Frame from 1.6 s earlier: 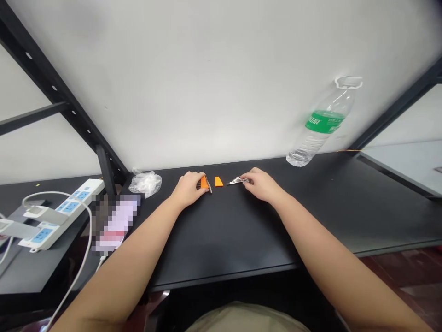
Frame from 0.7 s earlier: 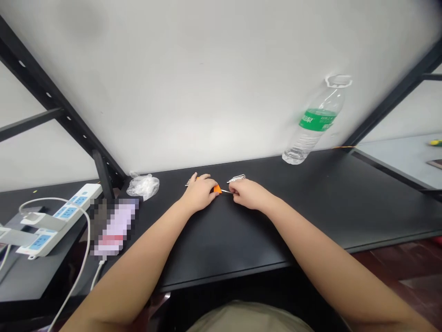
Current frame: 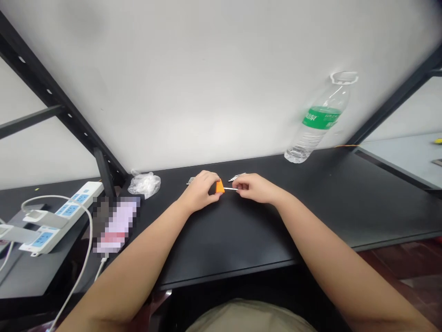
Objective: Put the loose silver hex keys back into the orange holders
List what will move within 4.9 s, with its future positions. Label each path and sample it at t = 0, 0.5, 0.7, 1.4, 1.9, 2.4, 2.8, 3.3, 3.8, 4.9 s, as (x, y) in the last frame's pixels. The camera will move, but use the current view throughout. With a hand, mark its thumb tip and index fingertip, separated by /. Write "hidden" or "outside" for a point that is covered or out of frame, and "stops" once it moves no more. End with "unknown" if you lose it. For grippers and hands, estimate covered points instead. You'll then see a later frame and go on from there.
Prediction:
orange hex key holder: (220, 187) (218, 185) (220, 186) (221, 185) (219, 186) (214, 180) (215, 181) (216, 183) (218, 187) (218, 189)
large silver hex key: (232, 189) (231, 188) (230, 190) (232, 187) (221, 192) (223, 182) (224, 183) (223, 187) (225, 191) (220, 194)
silver hex key: hidden hidden hidden hidden hidden (236, 179) (235, 184) (228, 182) (225, 188) (223, 190)
left hand: (219, 193)/(222, 184) (218, 191)/(218, 185) (220, 192)/(220, 184) (223, 193)/(221, 185) (223, 193)/(222, 178) (218, 186)/(215, 169) (218, 188)/(217, 172) (219, 190)/(218, 174) (220, 194)/(220, 179) (220, 196)/(220, 186)
right hand: (242, 193)/(238, 193) (239, 190)/(237, 191) (238, 189)/(237, 191) (235, 188)/(234, 186) (223, 190)/(223, 185) (244, 180)/(240, 179) (244, 191)/(243, 189) (237, 183)/(234, 183) (231, 187)/(227, 187) (229, 189)/(224, 187)

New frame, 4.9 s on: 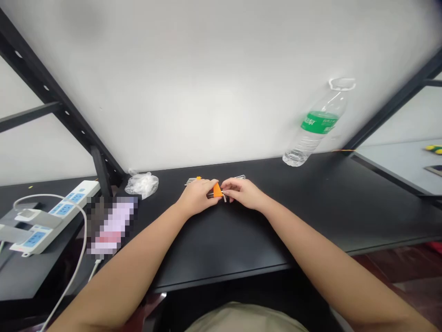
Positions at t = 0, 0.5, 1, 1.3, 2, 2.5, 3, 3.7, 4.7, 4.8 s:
silver hex key: hidden (239, 185) (226, 189) (225, 189) (222, 190) (223, 193) (218, 190) hidden hidden hidden
small silver hex key: hidden hidden hidden hidden hidden hidden hidden (235, 191) (223, 191) (221, 191)
right hand: (228, 190)/(223, 189) (246, 186)/(245, 187) (235, 192)/(230, 192) (233, 191)/(228, 193) (227, 193)/(224, 192) (225, 197)/(222, 197) (243, 183)/(238, 179) (242, 196)/(241, 195) (230, 190)/(227, 188) (237, 182)/(235, 181)

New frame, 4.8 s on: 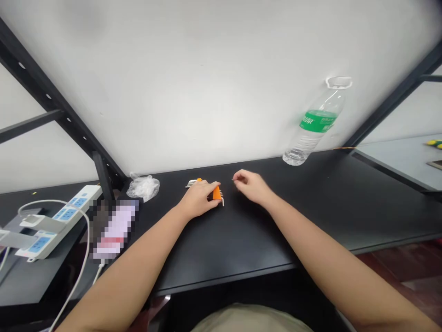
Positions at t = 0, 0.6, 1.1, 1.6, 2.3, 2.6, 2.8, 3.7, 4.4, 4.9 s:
small silver hex key: hidden (236, 189) (224, 191) (224, 190) (224, 191) (224, 191) (223, 193) hidden hidden hidden
thin silver hex key: hidden hidden hidden hidden hidden hidden (238, 179) (235, 194) (226, 187) (226, 188)
right hand: (237, 183)/(235, 182) (242, 192)/(242, 194) (233, 193)/(230, 196) (233, 192)/(228, 195) (229, 191)/(225, 191) (229, 188)/(227, 187) (241, 182)/(241, 178) (244, 197)/(243, 196) (235, 189)/(232, 191) (234, 189)/(233, 192)

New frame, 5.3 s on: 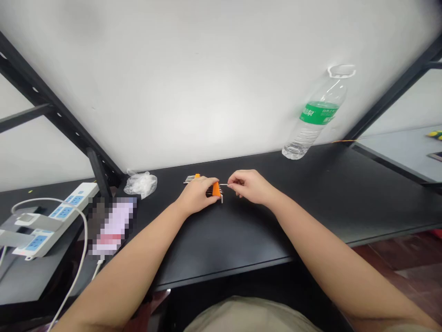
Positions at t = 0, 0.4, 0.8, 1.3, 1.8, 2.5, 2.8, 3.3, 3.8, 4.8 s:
orange hex key holder: (217, 190) (217, 191) (217, 188) (217, 189) (218, 190) (218, 189) (220, 190) (222, 189) (222, 187) (238, 170)
large silver hex key: (218, 196) (219, 196) (219, 194) (219, 196) (219, 196) (220, 195) (221, 196) (225, 196) (225, 194) (232, 175)
left hand: (217, 197)/(219, 182) (217, 198)/(221, 184) (218, 196)/(220, 181) (218, 197)/(221, 183) (218, 198)/(222, 183) (219, 197)/(223, 183) (220, 198)/(224, 183) (225, 198)/(226, 180) (226, 196)/(225, 178) unknown
right hand: (231, 186)/(231, 188) (226, 185)/(227, 188) (228, 183)/(228, 185) (230, 184)/(225, 186) (231, 184)/(226, 186) (228, 181)/(227, 181) (225, 185)/(226, 185) (225, 181)/(220, 189) (225, 179)/(219, 188) (238, 170)/(239, 161)

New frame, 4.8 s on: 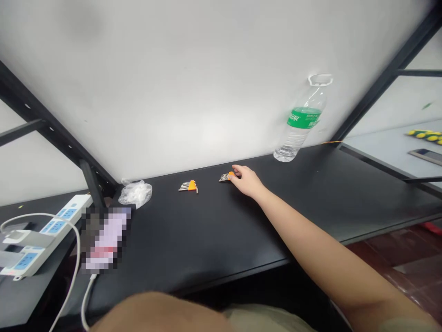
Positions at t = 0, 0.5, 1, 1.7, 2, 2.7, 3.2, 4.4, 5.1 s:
orange hex key holder: (192, 185) (192, 185) (198, 188) (199, 192) (202, 194) (202, 192) (202, 194) (202, 195) (193, 198)
bunch of silver hex keys: (186, 186) (186, 186) (194, 189) (195, 194) (196, 195) (198, 194) (201, 196) (202, 197) (206, 194)
right hand: (231, 176)/(232, 166) (197, 193)/(195, 180) unknown

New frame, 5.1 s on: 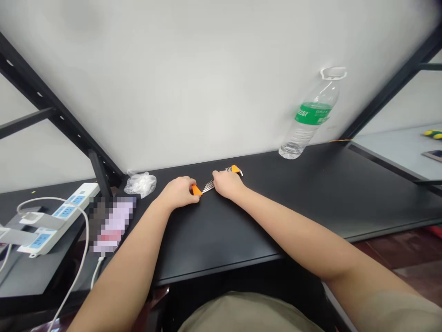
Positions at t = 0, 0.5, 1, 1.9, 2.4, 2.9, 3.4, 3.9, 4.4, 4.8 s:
orange hex key holder: (196, 190) (195, 188) (196, 186) (196, 185) (195, 182) (192, 178) (195, 178) (202, 181) (205, 184) (197, 182)
large silver hex key: hidden (211, 190) (211, 190) (211, 190) (210, 191) (210, 193) (207, 179) (208, 184) (206, 189) (199, 187)
left hand: (199, 197)/(197, 192) (195, 195)/(197, 186) (197, 192)/(198, 182) (199, 192)/(197, 182) (196, 187)/(197, 176) (191, 179)/(194, 172) (196, 177)/(196, 171) (203, 179)/(202, 174) (208, 193)/(209, 177) (197, 189)/(201, 176)
right hand: (217, 180)/(217, 180) (223, 177)/(220, 179) (221, 181)/(216, 182) (216, 186)/(215, 184) (219, 190)/(219, 191) (222, 190)/(220, 190) (218, 179)/(214, 180) (209, 183)/(211, 180) (207, 185)/(208, 182) (218, 186)/(216, 187)

